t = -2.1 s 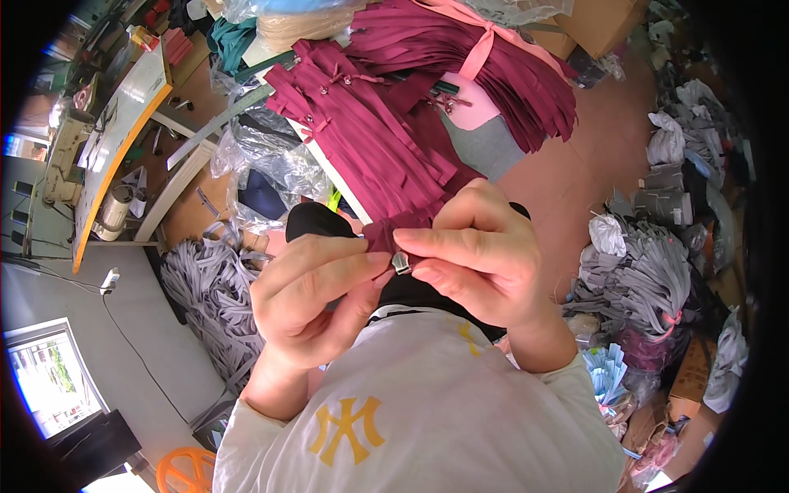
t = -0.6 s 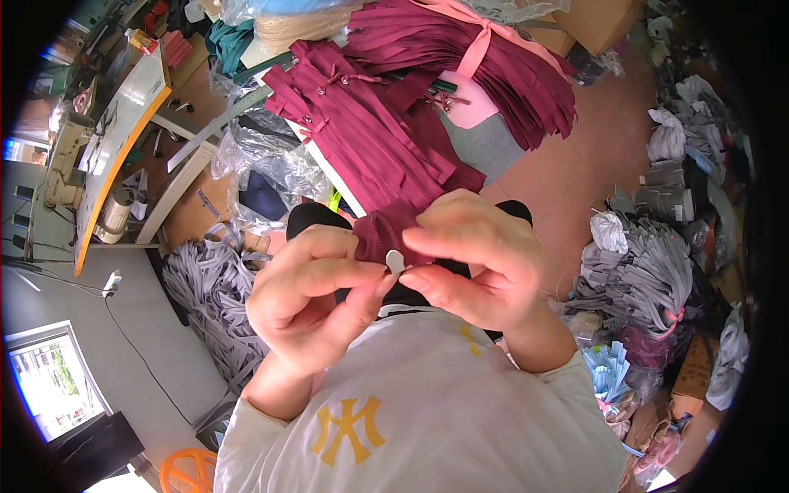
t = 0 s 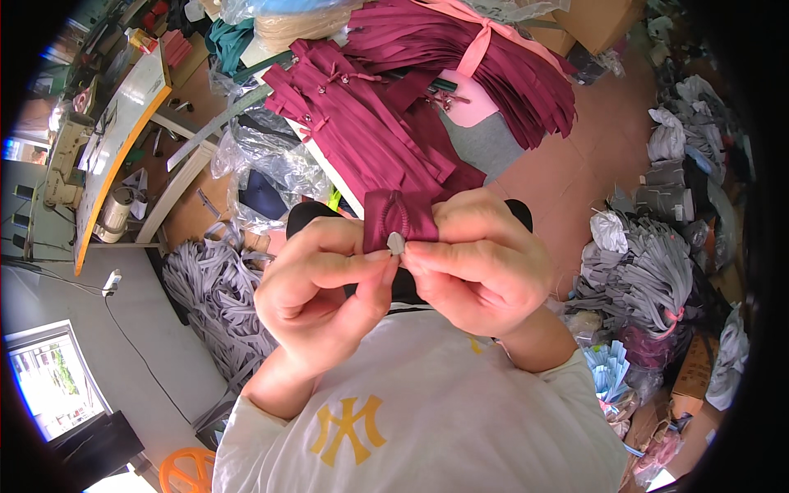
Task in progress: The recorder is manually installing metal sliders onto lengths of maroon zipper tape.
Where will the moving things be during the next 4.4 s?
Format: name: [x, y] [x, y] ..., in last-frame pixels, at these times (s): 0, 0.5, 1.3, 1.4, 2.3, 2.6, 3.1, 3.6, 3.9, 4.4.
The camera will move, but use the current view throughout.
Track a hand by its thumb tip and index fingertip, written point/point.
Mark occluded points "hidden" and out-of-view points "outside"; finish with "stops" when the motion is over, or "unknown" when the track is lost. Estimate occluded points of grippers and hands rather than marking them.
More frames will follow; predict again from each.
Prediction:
maroon zipper tape: [398, 216] [393, 214] [390, 212] [389, 227] [382, 250] [386, 229] [375, 221] [354, 220] [329, 203] [323, 137]
metal slider with maroon pull: [396, 243] [389, 233] [391, 236] [397, 228] [380, 233] [385, 223] [385, 245] [361, 214] [329, 187] [317, 89]
left hand: [389, 269]/[382, 261] [379, 258]/[371, 241] [388, 259]/[369, 229] [387, 246]/[374, 222] [356, 200]/[363, 204] [319, 169]/[340, 169] [327, 164]/[341, 197] [286, 146]/[313, 167] [269, 130]/[286, 153] [269, 71]/[267, 72]
right hand: [413, 256]/[413, 245] [412, 248]/[408, 228] [409, 247]/[412, 234] [415, 232]/[414, 220] [387, 246]/[394, 232] [393, 231]/[397, 223] [393, 247]/[399, 241] [389, 262]/[395, 244] [380, 251]/[410, 252] [380, 151]/[395, 113]

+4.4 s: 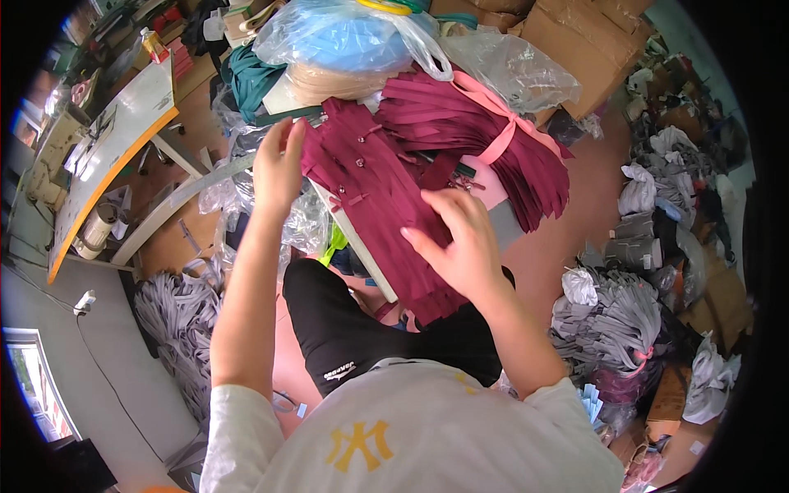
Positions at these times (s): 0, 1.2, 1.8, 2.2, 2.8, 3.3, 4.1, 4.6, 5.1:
maroon zipper tape: [380, 222] [404, 231] stops
maroon zipper tape: hidden [479, 113] [472, 129] [341, 243] [370, 305] [438, 308] [451, 341] [437, 347] [436, 323]
metal slider with maroon pull: hidden hidden hidden hidden [472, 181] hidden hidden [487, 267] [494, 290]
left hand: [300, 124]/[293, 122] [320, 228]/[315, 198] [381, 279]/[381, 210] [328, 250]/[322, 195] [354, 272]/[351, 254] [426, 320]/[431, 288] [422, 311]/[429, 318] [421, 302]/[428, 291] [425, 315]/[431, 294]
right hand: [411, 231]/[429, 196] [481, 116]/[487, 110] [476, 187]/[488, 181] [445, 215]/[445, 213] [479, 180]/[476, 177] [466, 287]/[458, 270] [447, 311]/[451, 300] [503, 278]/[478, 246] [506, 298]/[501, 273]

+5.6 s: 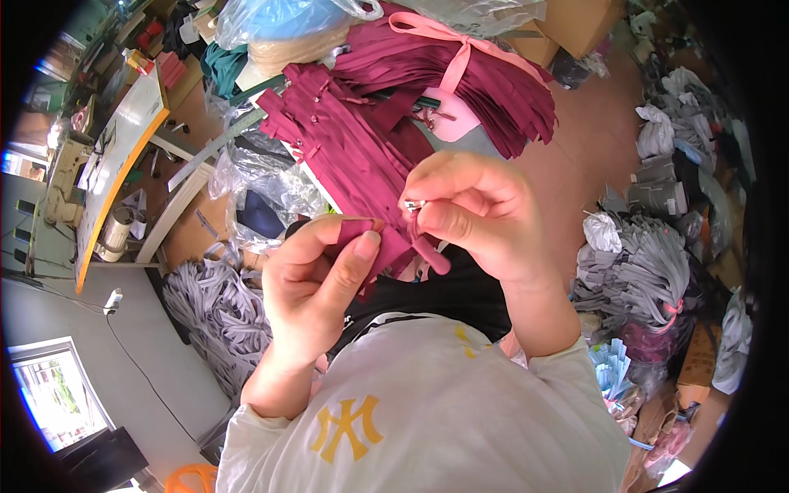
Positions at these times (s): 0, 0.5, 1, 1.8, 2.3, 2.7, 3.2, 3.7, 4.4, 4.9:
maroon zipper tape: [364, 244] [355, 236] [352, 247] [345, 231] [341, 233] [342, 231] [342, 217] [348, 220] [356, 222] [372, 226]
metal slider with maroon pull: [412, 206] [403, 212] [394, 210] [383, 199] [378, 199] [380, 194] [374, 190] [379, 193] [373, 192] [365, 198]
left hand: [365, 244]/[370, 228] [370, 243]/[372, 229] [375, 244]/[371, 223] [367, 228]/[358, 205] [366, 224]/[357, 207] [365, 225]/[355, 207] [364, 224]/[355, 203] [362, 229]/[361, 219] [367, 230]/[365, 220] [359, 219]/[358, 222]
right hand: [431, 219]/[416, 195] [419, 207]/[403, 203] [411, 201]/[397, 196] [398, 195]/[386, 188] [396, 195]/[383, 188] [398, 188]/[383, 182] [390, 188]/[378, 179] [395, 185]/[380, 174] [389, 191]/[376, 181] [384, 197]/[373, 188]

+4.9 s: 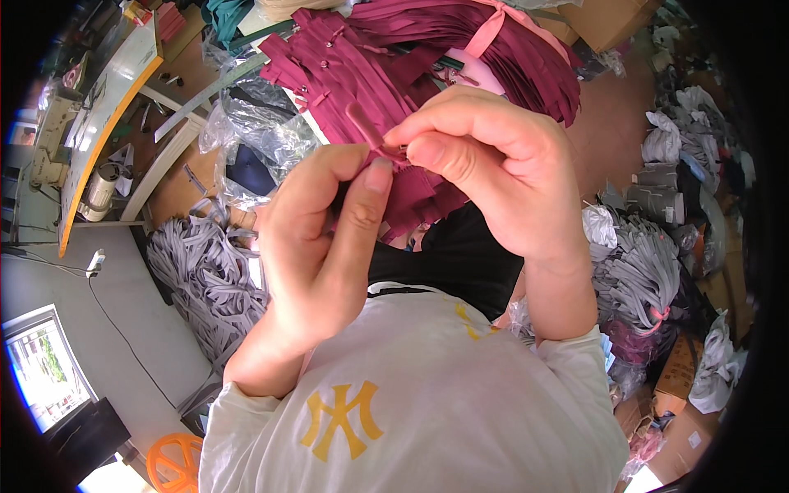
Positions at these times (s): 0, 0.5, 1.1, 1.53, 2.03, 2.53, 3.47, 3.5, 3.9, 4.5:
maroon zipper tape: [392, 185] [389, 185] [386, 171] [384, 199] [385, 195] [393, 205] [388, 197] [390, 196] [390, 203] [412, 232]
metal slider with maroon pull: [392, 149] [392, 150] [380, 145] [354, 159] [359, 166] [375, 180] [356, 187] [357, 187] [361, 194] [394, 241]
left hand: [378, 174]/[375, 179] [371, 176]/[378, 163] [373, 186]/[355, 120] [326, 176]/[327, 155] [322, 182]/[337, 160] [362, 203]/[356, 179] [366, 208]/[356, 169] [367, 206]/[357, 169] [370, 202]/[362, 173] [378, 240]/[389, 202]
right hand: [415, 150]/[402, 138] [412, 152]/[403, 127] [408, 168]/[400, 146] [404, 183]/[398, 168] [406, 197]/[417, 190] [416, 203]/[431, 197] [408, 194]/[413, 180] [409, 194]/[413, 180] [411, 199]/[411, 179] [418, 221]/[426, 203]

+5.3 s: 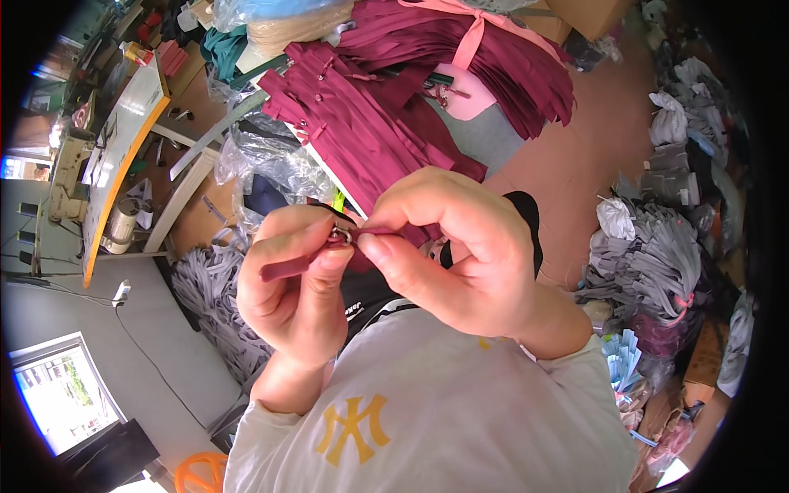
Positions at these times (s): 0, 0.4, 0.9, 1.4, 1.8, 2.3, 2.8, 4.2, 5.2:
maroon zipper tape: [367, 240] [378, 234] [373, 233] [372, 235] [372, 232] [368, 234] [374, 227] [401, 257] [386, 246]
metal slider with maroon pull: [338, 238] [348, 236] [346, 235] [352, 234] [350, 233] [350, 232] [356, 234] [381, 266] [374, 214]
left hand: [338, 257]/[323, 228] [352, 246]/[331, 229] [348, 241]/[331, 226] [337, 240]/[336, 223] [337, 239]/[335, 222] [336, 243]/[338, 222] [341, 237]/[344, 225] [366, 262]/[356, 259] [370, 252]/[335, 186]
right hand: [377, 248]/[381, 228] [387, 237]/[382, 223] [388, 230]/[388, 221] [394, 234]/[384, 219] [389, 231]/[386, 219] [392, 233]/[384, 216] [384, 244]/[386, 227] [401, 254]/[399, 243] [403, 226]/[382, 198]

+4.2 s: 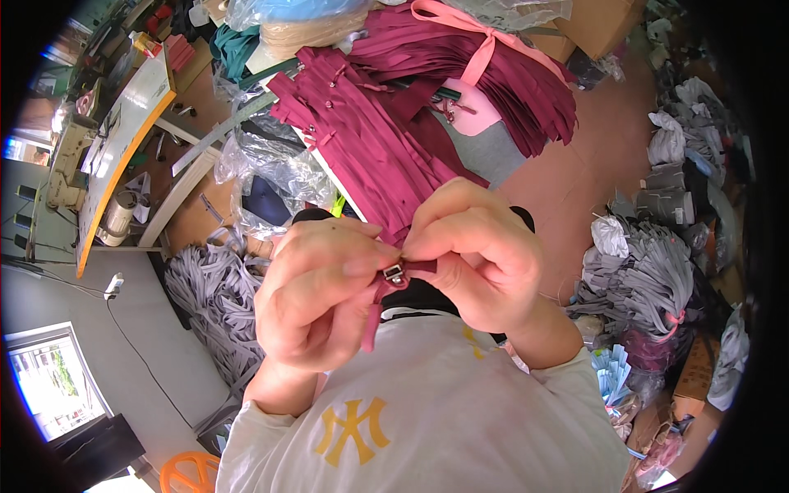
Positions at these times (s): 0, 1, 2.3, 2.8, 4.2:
maroon zipper tape: [413, 266] [398, 255] [416, 256] [397, 242] [397, 247]
metal slider with maroon pull: [393, 274] [389, 223] [408, 219] [412, 238] [416, 208]
left hand: [377, 269]/[372, 266] [381, 260]/[351, 193] [400, 245]/[391, 213] [397, 248]/[394, 229] [400, 241]/[405, 224]
right hand: [412, 263]/[413, 252] [417, 236]/[399, 209] [416, 221]/[413, 206] [410, 253]/[418, 221] [433, 226]/[421, 196]

